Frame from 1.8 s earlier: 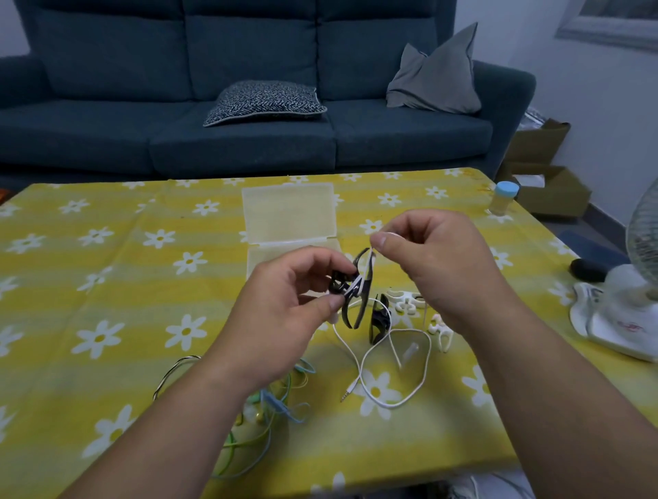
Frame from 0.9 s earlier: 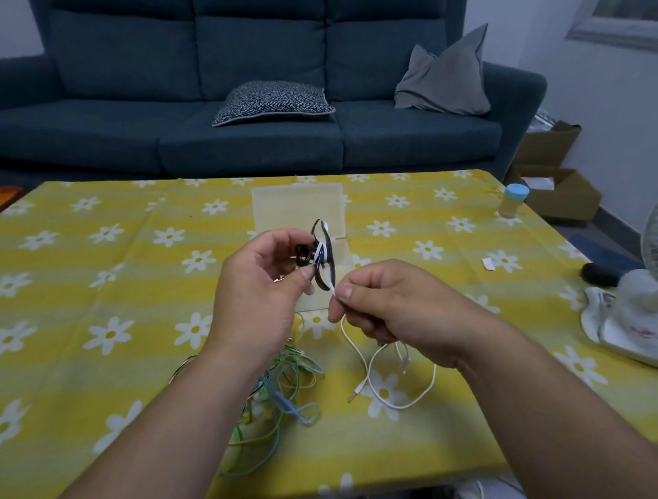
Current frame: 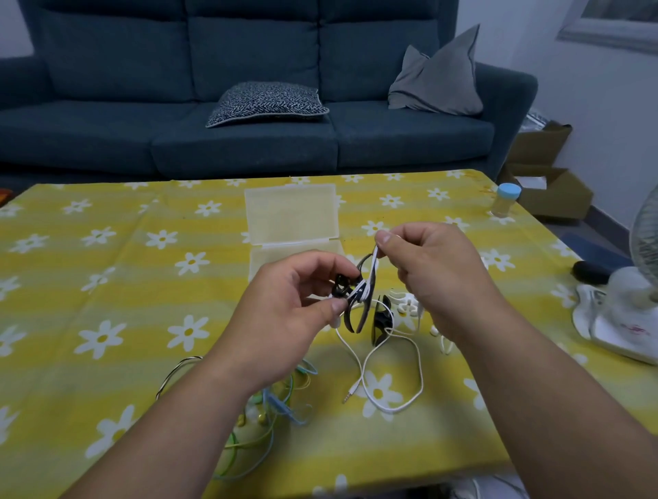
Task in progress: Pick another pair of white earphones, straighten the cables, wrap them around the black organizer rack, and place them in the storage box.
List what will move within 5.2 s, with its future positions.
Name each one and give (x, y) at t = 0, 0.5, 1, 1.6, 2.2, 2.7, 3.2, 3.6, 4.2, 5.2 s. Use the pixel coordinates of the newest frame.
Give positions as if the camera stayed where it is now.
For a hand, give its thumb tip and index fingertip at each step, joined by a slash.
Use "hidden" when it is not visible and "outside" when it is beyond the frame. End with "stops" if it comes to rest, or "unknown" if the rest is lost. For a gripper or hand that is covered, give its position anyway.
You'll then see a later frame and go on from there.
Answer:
black cable organizer rack: (354, 291) (347, 278) (304, 254) (320, 269) (342, 291) (349, 307) (354, 316) (333, 276) (295, 255) (344, 297)
white wired earphones: (372, 324) (358, 309) (322, 287) (344, 303) (358, 308) (362, 314) (368, 321) (344, 286) (305, 261) (357, 302)
left hand: (340, 304)/(360, 275) (342, 296)/(350, 265) (301, 268)/(301, 240) (310, 280)/(328, 252) (330, 305)/(349, 278) (343, 319)/(363, 293) (346, 332)/(365, 304) (330, 298)/(340, 266) (291, 268)/(293, 242) (332, 307)/(350, 283)
right hand: (377, 231)/(378, 261) (347, 281)/(345, 290) (325, 289)/(317, 316) (351, 261)/(345, 279) (353, 256)/(367, 266) (355, 268)/(372, 270) (354, 262)/(365, 264) (340, 283)/(345, 284) (327, 281)/(310, 299) (363, 242)/(372, 268)

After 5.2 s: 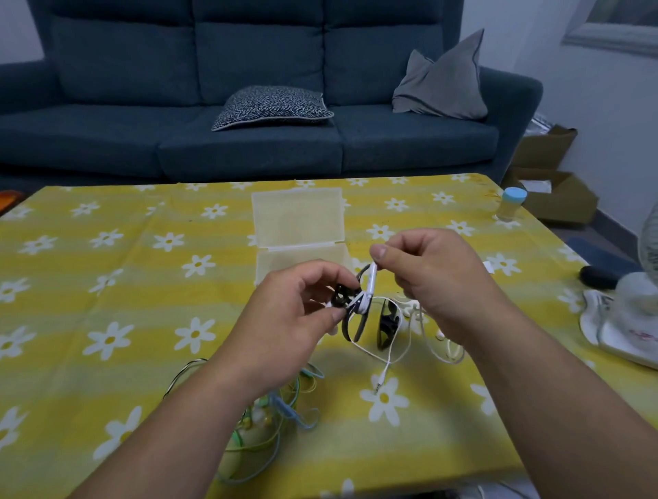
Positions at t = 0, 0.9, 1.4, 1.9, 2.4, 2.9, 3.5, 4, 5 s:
black cable organizer rack: (353, 301) (340, 272) (304, 260) (334, 282) (356, 294) (356, 287) (288, 247) (281, 252) (351, 271)
white wired earphones: (365, 307) (349, 271) (310, 260) (346, 276) (367, 293) (367, 282) (296, 245) (287, 250) (363, 267)
left hand: (339, 311)/(358, 287) (333, 289)/(343, 258) (298, 271)/(302, 244) (322, 284)/(345, 269) (343, 304)/(361, 281) (346, 301)/(360, 274) (289, 261)/(287, 233) (277, 264)/(281, 238) (340, 285)/(358, 257)
right hand: (371, 246)/(380, 272) (342, 283)/(340, 293) (331, 307)/(321, 330) (352, 272)/(351, 297) (375, 246)/(391, 269) (369, 243)/(386, 265) (320, 299)/(320, 313) (321, 294)/(322, 308) (364, 209)/(365, 230)

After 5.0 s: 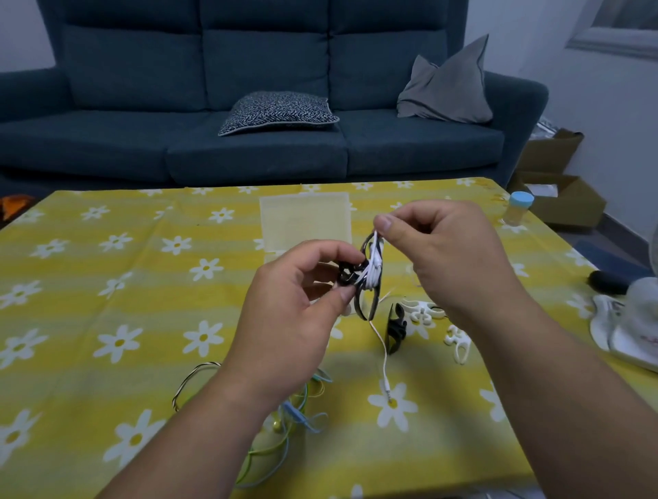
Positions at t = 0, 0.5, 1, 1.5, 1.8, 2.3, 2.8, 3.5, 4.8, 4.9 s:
black cable organizer rack: (362, 276) (359, 277) (270, 248) (287, 254) (333, 278) (369, 289) (366, 282) (299, 257) (365, 291) (367, 294)
white wired earphones: (373, 272) (370, 270) (276, 245) (290, 250) (341, 271) (380, 282) (377, 277) (306, 252) (377, 284) (380, 287)
left hand: (351, 289)/(370, 261) (348, 290)/(363, 259) (274, 256)/(269, 235) (283, 263)/(286, 240) (321, 286)/(340, 261) (355, 301)/(372, 272) (353, 298)/(367, 267) (295, 269)/(299, 241) (353, 303)/(369, 275) (355, 304)/(372, 277)
right hand: (374, 214)/(376, 235) (371, 218)/(377, 254) (317, 288)/(309, 316) (350, 241)/(338, 283) (362, 229)/(363, 264) (386, 215)/(382, 248) (364, 282)/(360, 296) (336, 271)/(336, 301) (370, 243)/(380, 271) (369, 253)/(368, 267)

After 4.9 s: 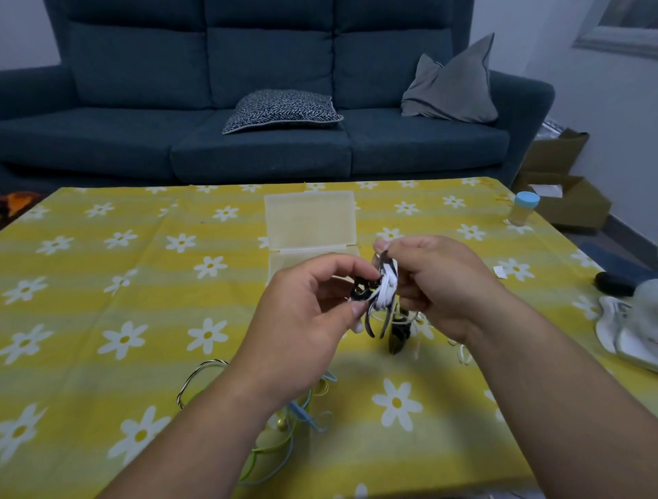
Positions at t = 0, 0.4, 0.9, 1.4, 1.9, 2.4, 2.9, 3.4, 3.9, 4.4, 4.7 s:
black cable organizer rack: (374, 293) (329, 263) (312, 260) (317, 265) (339, 272) (369, 300) (371, 287) (350, 265) (312, 257) (335, 271) (359, 283)
white wired earphones: (387, 286) (337, 256) (319, 254) (324, 259) (350, 266) (383, 294) (383, 282) (360, 259) (320, 250) (347, 265) (369, 277)
left hand: (362, 303)/(379, 276) (325, 275)/(332, 248) (309, 270)/(313, 245) (314, 273)/(319, 249) (324, 275)/(345, 255) (353, 301)/(380, 285) (358, 298)/(377, 272) (344, 279)/(356, 249) (299, 267)/(316, 237) (319, 279)/(343, 255) (341, 291)/(366, 268)
right hand: (376, 252)/(375, 265) (347, 288)/(340, 318) (340, 291)/(342, 327) (340, 316)/(355, 352) (371, 257)/(371, 289) (388, 242)/(403, 263) (386, 230)/(388, 256) (347, 276)/(349, 296) (337, 298)/(335, 325) (366, 247)/(359, 279) (381, 233)/(382, 262)

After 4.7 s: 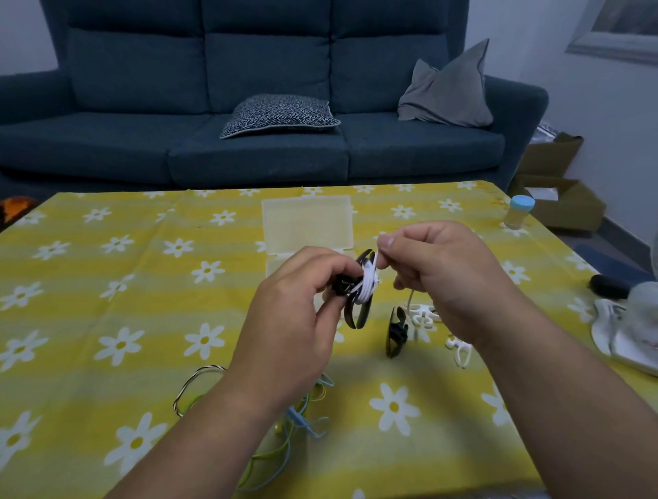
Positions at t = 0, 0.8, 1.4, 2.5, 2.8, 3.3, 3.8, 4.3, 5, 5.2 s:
black cable organizer rack: (355, 288) (362, 287) (335, 271) (325, 281) (351, 290) (361, 285) (356, 290) (360, 281) (341, 282) (343, 282)
white wired earphones: (365, 282) (374, 280) (342, 262) (337, 275) (362, 284) (370, 281) (367, 290) (359, 275) (347, 281) (349, 285)
left hand: (337, 296)/(361, 273) (351, 298)/(368, 273) (324, 282)/(338, 251) (313, 288)/(335, 266) (335, 297)/(360, 274) (355, 297)/(366, 271) (332, 293)/(362, 281) (360, 265)/(348, 270) (341, 290)/(337, 263) (344, 294)/(341, 265)
right hand: (377, 238)/(378, 267) (377, 240)/(386, 257) (331, 299)/(329, 323) (343, 284)/(339, 314) (378, 240)/(379, 264) (370, 252)/(367, 266) (347, 287)/(326, 295) (360, 245)/(348, 250) (371, 252)/(370, 257) (372, 253)/(373, 254)

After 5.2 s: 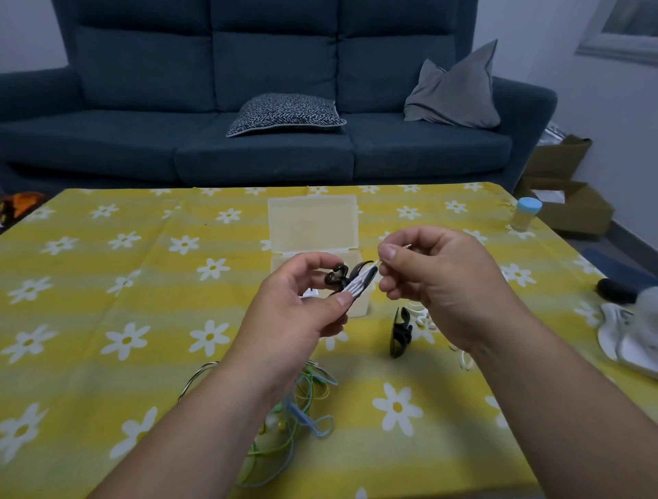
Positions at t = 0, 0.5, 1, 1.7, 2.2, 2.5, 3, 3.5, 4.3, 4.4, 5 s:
black cable organizer rack: (350, 282) (353, 273) (348, 280) (330, 275) (331, 276) (333, 281) (339, 279) (343, 295) (327, 277) (328, 278) (336, 280)
white wired earphones: (356, 285) (362, 279) (360, 285) (347, 282) (343, 279) (350, 281) (358, 280) (342, 272) (317, 263) (317, 265) (326, 269)
left hand: (350, 293)/(348, 264) (362, 295)/(355, 259) (347, 293)/(352, 267) (341, 282)/(335, 258) (347, 286)/(339, 256) (345, 290)/(340, 257) (347, 291)/(344, 268) (356, 300)/(351, 286) (319, 269)/(320, 275) (322, 274)/(317, 275) (330, 279)/(322, 266)
right hand: (379, 253)/(379, 254) (380, 255)/(382, 259) (382, 252)/(385, 256) (357, 273)/(331, 262) (347, 275)/(347, 280) (363, 280)/(351, 275) (373, 261)/(368, 263) (349, 267)/(349, 273) (333, 278)/(329, 270) (332, 283)/(333, 276) (340, 288)/(356, 275)

